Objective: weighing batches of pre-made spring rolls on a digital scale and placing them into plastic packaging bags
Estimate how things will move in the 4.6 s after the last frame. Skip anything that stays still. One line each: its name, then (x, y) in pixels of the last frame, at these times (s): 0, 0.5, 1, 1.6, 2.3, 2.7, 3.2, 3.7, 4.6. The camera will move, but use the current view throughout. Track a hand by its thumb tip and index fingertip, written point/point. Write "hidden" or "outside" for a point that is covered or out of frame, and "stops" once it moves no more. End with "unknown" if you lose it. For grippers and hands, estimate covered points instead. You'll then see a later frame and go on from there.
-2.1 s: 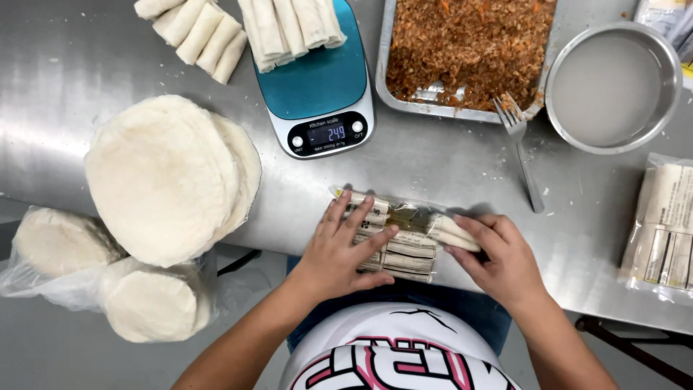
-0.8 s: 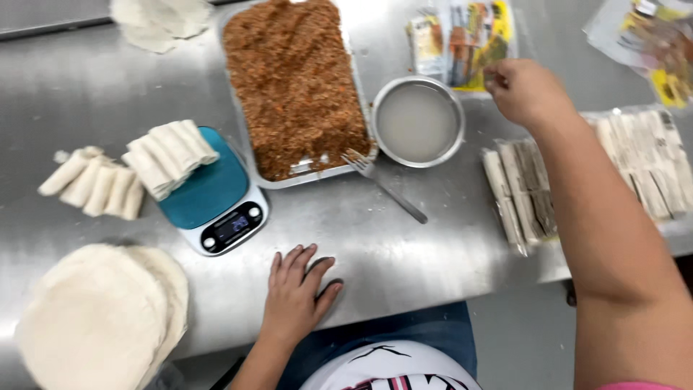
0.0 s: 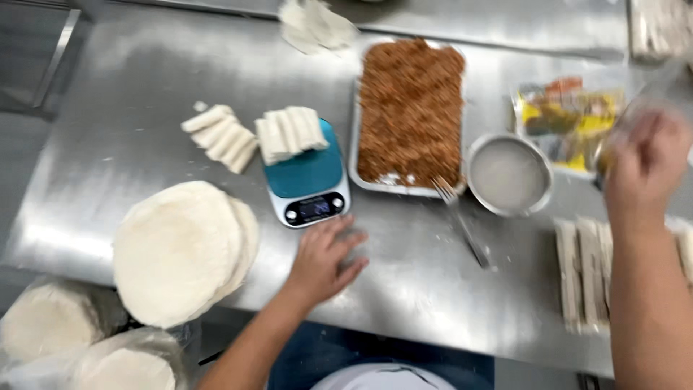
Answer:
clear bag with yellow label: (639, 119) (378, 294) (378, 288) stops
large batch of spring rolls: (290, 134) (296, 140) (301, 173) (305, 175) (305, 177) (301, 182) stops
handful of spring rolls: hidden hidden (331, 174) (328, 164) (352, 172) (363, 266) (363, 290) (352, 294) (334, 275)
left hand: (365, 261)/(363, 237) (304, 158)/(296, 115) (312, 214)/(302, 191) (315, 207)/(310, 195) (319, 215)/(311, 196) (359, 274)/(352, 251) (354, 300)/(348, 275) (353, 306)/(352, 281) (344, 278)/(338, 260)
right hand: (625, 145)/(641, 162) (386, 280)/(379, 263) (335, 188)/(332, 168) (336, 169)/(334, 151) (344, 188)/(360, 156) (379, 286)/(381, 265) (377, 297)/(377, 278) (365, 319)/(367, 286) (354, 293)/(353, 267)

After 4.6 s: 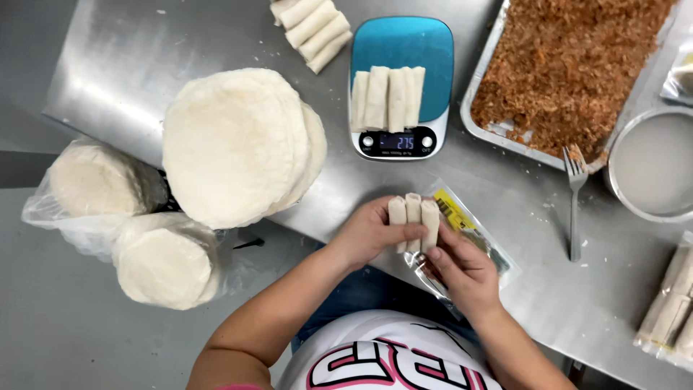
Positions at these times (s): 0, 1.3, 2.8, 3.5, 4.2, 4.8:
clear bag with yellow label: (457, 244) (457, 244) (457, 244) (463, 243) (489, 259) (457, 289)
handful of spring rolls: (414, 223) (355, 133) (477, 241) (504, 305) (486, 240) (436, 293)
left hand: (428, 232)/(423, 208) (388, 140)/(374, 117) (485, 242)/(480, 247) (515, 302)/(504, 304) (538, 355)/(528, 351) (450, 247)/(447, 260)
right hand: (431, 249)/(438, 221) (402, 119)/(409, 96) (475, 276)/(494, 233) (498, 332)/(518, 296) (476, 276)/(517, 246) (452, 329)/(462, 275)

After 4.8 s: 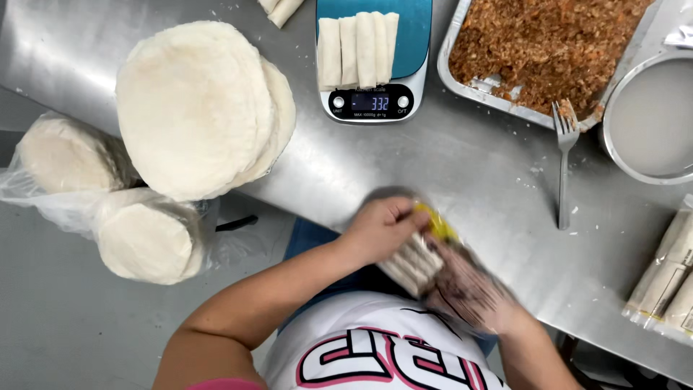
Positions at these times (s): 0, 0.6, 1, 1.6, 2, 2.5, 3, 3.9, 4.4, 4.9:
clear bag with yellow label: (439, 260) (446, 217) (428, 217) (428, 217) (428, 217) (428, 217) (428, 217) (428, 206) (413, 210) (418, 214)
pair of spring rolls: hidden hidden hidden (440, 111) (450, 177) (489, 197) (463, 216) (476, 231) (585, 254) (451, 218)
left hand: (426, 215)/(423, 229) (424, 254)/(437, 204) (368, 105)/(352, 62) (412, 132)/(397, 107) (444, 187)/(448, 156) (453, 188)/(443, 175) (466, 229)/(464, 199) (456, 248)/(456, 206) (452, 219)/(443, 235) (397, 237)/(402, 189)
right hand: (429, 301)/(438, 244) (532, 209)/(533, 211) (377, 88)/(371, 58) (438, 139)/(456, 120) (448, 205)/(465, 190) (524, 220)/(553, 199) (457, 243)/(484, 207) (469, 247)/(489, 224) (576, 276)/(587, 257) (451, 233)/(466, 211)

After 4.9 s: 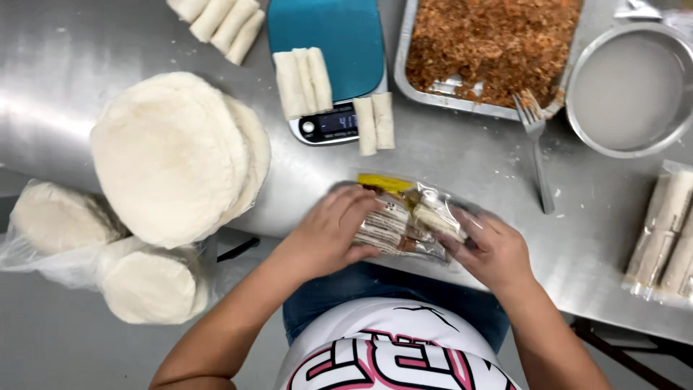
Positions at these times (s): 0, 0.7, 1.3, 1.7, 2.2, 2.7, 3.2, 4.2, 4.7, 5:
clear bag with yellow label: (406, 219) (405, 234) (411, 229) stops
large batch of spring rolls: (302, 82) (302, 82) (302, 82) (302, 82) (302, 82) (302, 82) (297, 81) (284, 81) (290, 131) (350, 181)
left hand: (384, 250)/(380, 204) (449, 206)/(449, 204) (397, 261)/(390, 227) (356, 141)/(347, 122) (404, 213)/(399, 179) (391, 221)/(387, 187) (317, 144)/(306, 120) (299, 151)/(277, 122) (318, 142)/(308, 114) (374, 186)/(363, 164)
right hand: (440, 234)/(450, 211) (441, 244)/(425, 224) (418, 246)/(413, 202) (381, 142)/(393, 121) (411, 221)/(425, 189) (408, 236)/(415, 204) (322, 106)/(333, 92) (326, 127)/(292, 107) (332, 141)/(336, 104) (381, 198)/(392, 154)

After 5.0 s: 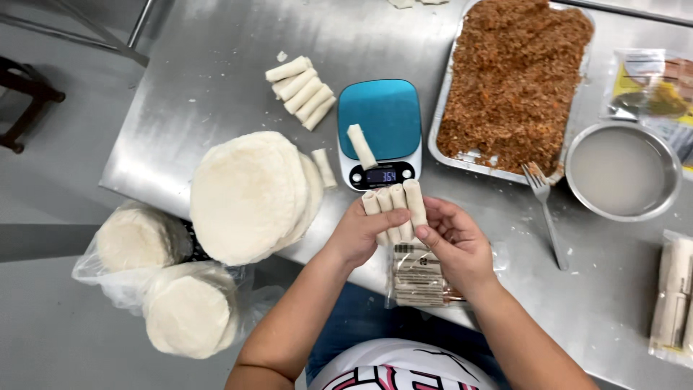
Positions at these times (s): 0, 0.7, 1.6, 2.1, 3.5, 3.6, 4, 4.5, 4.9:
clear bag with yellow label: (444, 273) (441, 269) (455, 273) (445, 269) (437, 272) (437, 272) (437, 272) (463, 258) (458, 255)
large batch of spring rolls: (395, 211) (550, 240) (480, 311) (454, 281) hidden hidden hidden hidden hidden
pair of spring rolls: hidden hidden hidden hidden (417, 233) (425, 240) (452, 311) (500, 281) (466, 261)
left hand: (414, 216)/(406, 201) (410, 285)/(412, 282) (432, 302)/(445, 240) (429, 310)/(442, 236) (416, 233)/(415, 211) (425, 242)/(423, 218) (461, 331)/(454, 298) (443, 297)/(451, 253) (444, 305)/(442, 240)
right hand: (417, 230)/(427, 196) (549, 282)/(563, 224) (491, 339)/(488, 292) (467, 308)/(468, 270) (434, 248)/(438, 221) (440, 257)/(445, 232) (454, 343)/(447, 292) (499, 300)/(512, 272) (503, 296)/(509, 269)

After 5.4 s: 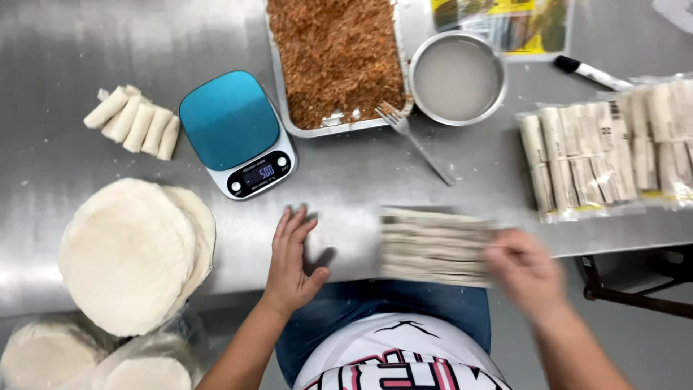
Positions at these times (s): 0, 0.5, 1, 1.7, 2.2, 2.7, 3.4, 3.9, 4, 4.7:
clear bag with yellow label: (439, 247) (489, 174) stops
clear bag with yellow label: (500, 24) (500, 24) outside (215, 166) (348, 224) (349, 229) (331, 230) (297, 253) stops
small batch of spring rolls: (134, 122) (134, 122) (134, 122) (134, 122) (139, 124) (134, 130) (208, 128) (202, 127) (200, 125) (199, 133)
left hand: (329, 275)/(314, 221) (338, 263)/(330, 228) (344, 264)/(331, 237) (295, 249)/(284, 221) (165, 129)/(138, 95) (153, 136)/(127, 104) (324, 263)/(317, 238) (220, 176)/(195, 156) (218, 164)/(200, 148) (329, 225)/(304, 187)
right hand: (492, 252)/(494, 250) (552, 246)/(528, 265) outside (356, 195)/(370, 185) (378, 277)/(365, 247) (355, 265)/(331, 241) (396, 276)/(377, 273) (253, 162)/(215, 134) (249, 148)/(219, 129) (353, 211)/(356, 192)

